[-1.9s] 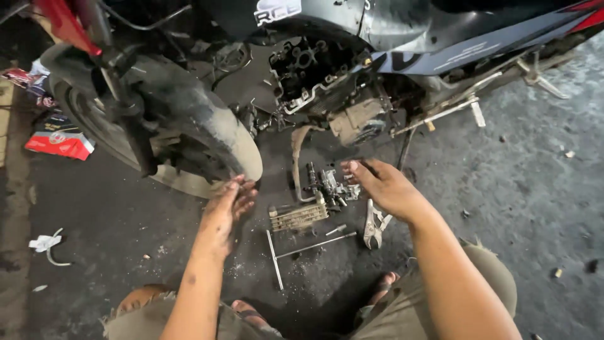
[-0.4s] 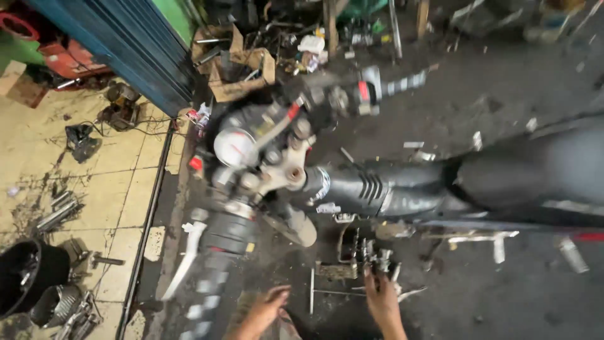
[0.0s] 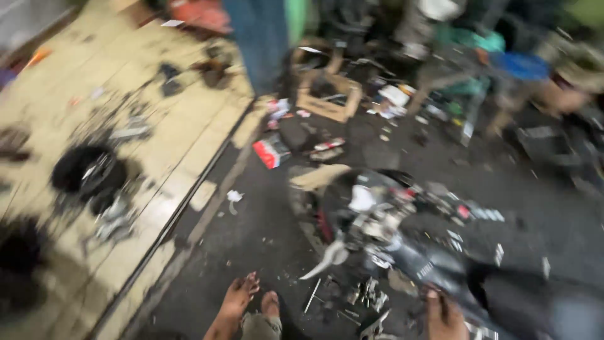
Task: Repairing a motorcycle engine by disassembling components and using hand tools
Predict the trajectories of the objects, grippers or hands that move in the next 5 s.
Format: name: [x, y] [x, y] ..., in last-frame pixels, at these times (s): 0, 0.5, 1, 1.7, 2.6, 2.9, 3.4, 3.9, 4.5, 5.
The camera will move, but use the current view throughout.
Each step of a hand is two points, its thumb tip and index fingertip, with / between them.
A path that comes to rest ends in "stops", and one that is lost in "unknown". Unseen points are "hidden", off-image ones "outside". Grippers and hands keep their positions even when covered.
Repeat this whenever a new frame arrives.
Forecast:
bunch of small steel sockets: hidden hidden [100, 206] [100, 206] [100, 206] [88, 204] [56, 203] [79, 205] [88, 205] [93, 208]
left hand: [250, 277]/[254, 278] [145, 298]/[153, 295] [78, 250]/[89, 249] [97, 235]/[110, 239] [66, 201]/[67, 203] [73, 207]/[75, 209] [63, 216]/[62, 218] [66, 219]/[67, 221] [67, 213]/[68, 215] [69, 213]/[70, 215]
right hand: [432, 298]/[430, 287] [289, 220]/[288, 213] [216, 175]/[225, 180] [67, 100]/[76, 105] [66, 191]/[69, 194] [85, 209]/[84, 213] [83, 226]/[85, 228] [108, 202]/[109, 203] [120, 203]/[120, 205] [119, 211]/[121, 214]

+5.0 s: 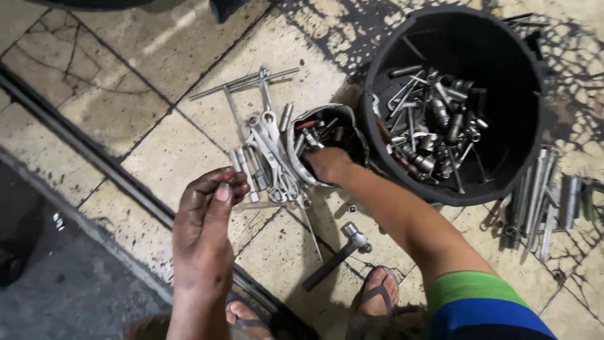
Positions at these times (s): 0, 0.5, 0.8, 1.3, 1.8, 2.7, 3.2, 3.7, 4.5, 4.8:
bunch of small steel sockets: [321, 140] [319, 152] [321, 149] [329, 160] [329, 160] [324, 159] [342, 154] stops
left hand: [225, 196]/[232, 178] [216, 200]/[226, 183] [223, 201]/[231, 184] [254, 199]/[257, 185] [271, 215]/[270, 198] [263, 232]/[265, 213] [285, 154]/[278, 143] [331, 169]/[328, 156] [332, 174]/[321, 169] [337, 175]/[318, 168]
right hand: [317, 165]/[313, 161] [340, 137]/[340, 125] [343, 144]/[338, 126] [328, 208]/[332, 211] [373, 209]/[363, 203] [332, 180]/[323, 173] [369, 204]/[365, 193] [408, 204]/[406, 198] [477, 106]/[497, 95] [472, 91]/[492, 68]

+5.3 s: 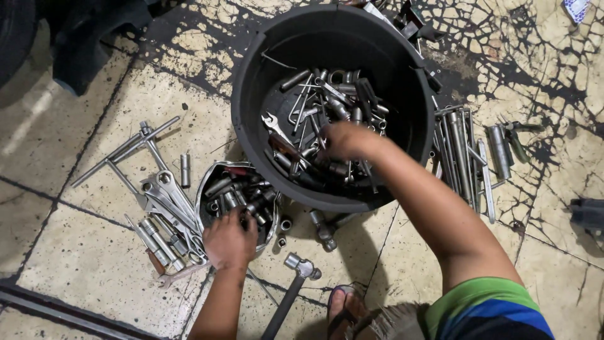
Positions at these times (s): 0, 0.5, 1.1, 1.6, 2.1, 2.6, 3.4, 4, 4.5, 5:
left hand: [248, 219]/[238, 216] [249, 209]/[240, 198] [296, 140]/[289, 125] [296, 138]/[287, 126] [288, 138]/[284, 129] [286, 137]/[284, 129] [289, 138]/[283, 131] [289, 139]/[284, 131] [347, 168]/[327, 154] [283, 153]/[285, 143]
right hand: [326, 154]/[329, 146] [322, 167]/[322, 162] [358, 114]/[378, 105] [339, 119]/[356, 113] [275, 143]/[279, 136] [366, 111]/[369, 107] [368, 91]/[369, 83] [350, 134]/[350, 124] [356, 120]/[357, 116] [376, 94]/[373, 90]

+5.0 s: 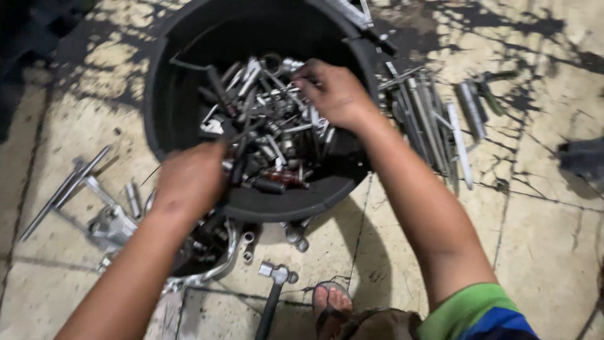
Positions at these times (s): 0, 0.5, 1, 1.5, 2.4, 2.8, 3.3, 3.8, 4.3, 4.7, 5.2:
left hand: [214, 172]/[216, 158] [218, 166]/[214, 150] [238, 166]/[233, 158] [240, 164]/[234, 159] [240, 163]/[233, 159] [235, 163]/[233, 159] [237, 166]/[235, 156] [223, 168]/[220, 140] [216, 168]/[213, 140] [224, 161]/[221, 148] [230, 162]/[227, 154]
right hand: [302, 85]/[300, 80] [296, 120]/[290, 118] [283, 160]/[286, 159] [290, 145]/[291, 143] [292, 155]/[299, 156] [318, 108]/[321, 90] [289, 172]/[298, 173] [295, 127]/[288, 114] [282, 137]/[286, 141] [302, 112]/[306, 116] [284, 138]/[287, 137]

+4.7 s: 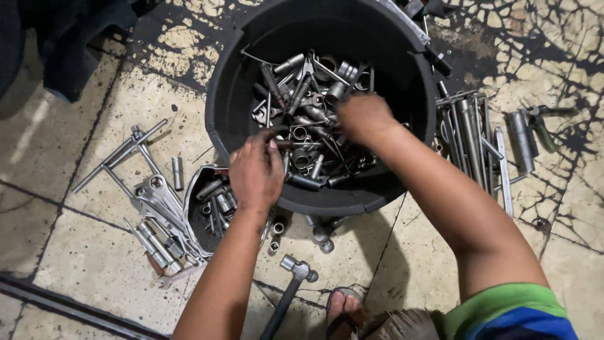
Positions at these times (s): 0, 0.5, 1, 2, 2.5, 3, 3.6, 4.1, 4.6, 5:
left hand: [275, 147]/[275, 134] [279, 149]/[277, 141] [280, 148]/[280, 140] [279, 149]/[278, 142] [280, 149]/[281, 142] [280, 151]/[281, 143] [281, 149]/[280, 142] [281, 151]/[283, 142] [281, 151]/[282, 144] [283, 156]/[284, 147]
right hand: [350, 115]/[352, 119] [326, 137]/[329, 137] [343, 140]/[349, 134] [365, 120]/[369, 121] [357, 114]/[361, 113] [329, 121]/[338, 114] [314, 159]/[306, 137] [322, 111]/[330, 82] [323, 127]/[325, 119] [350, 94]/[346, 57]

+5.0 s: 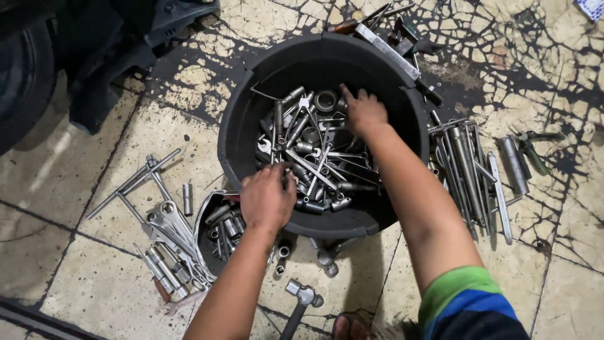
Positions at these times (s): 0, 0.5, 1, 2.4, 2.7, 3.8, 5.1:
left hand: [288, 178]/[289, 170] [290, 179]/[288, 173] [291, 176]/[290, 170] [290, 174]/[289, 170] [282, 178]/[283, 166] [207, 289]/[218, 275] [168, 312]/[176, 291]
right hand: [349, 121]/[344, 89] [348, 123]/[342, 106] [339, 162]/[348, 143] [325, 145]/[332, 124] [341, 150]/[344, 145] [299, 248]/[306, 250] [304, 264]/[311, 258]

